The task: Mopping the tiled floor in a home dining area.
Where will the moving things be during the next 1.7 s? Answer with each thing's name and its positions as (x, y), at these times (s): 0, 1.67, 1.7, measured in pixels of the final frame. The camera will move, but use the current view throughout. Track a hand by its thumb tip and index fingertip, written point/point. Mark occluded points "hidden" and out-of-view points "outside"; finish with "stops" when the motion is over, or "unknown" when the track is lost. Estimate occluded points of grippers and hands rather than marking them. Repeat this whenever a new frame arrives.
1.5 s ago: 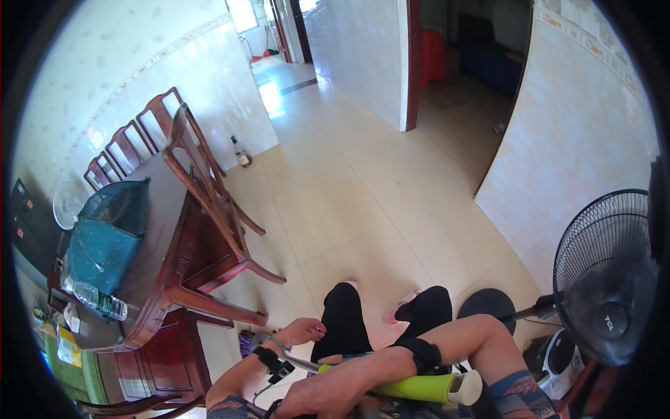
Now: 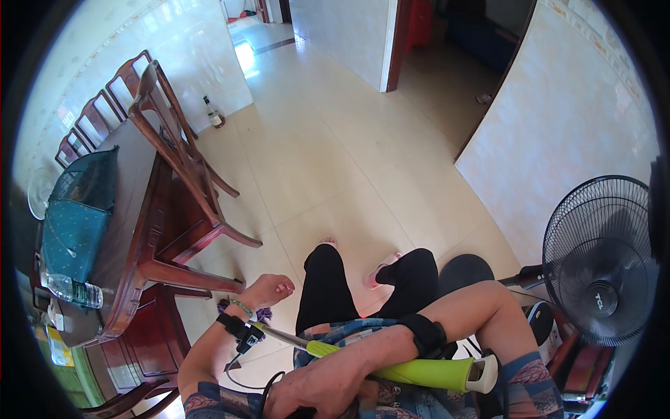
spin mop with green handle and purple head: (322, 350) (331, 331) (332, 331)
left hand: (289, 293)/(292, 289) (296, 316)/(296, 319) (297, 316)/(296, 319)
right hand: outside (459, 282)/(427, 292) (489, 274)/(456, 288)

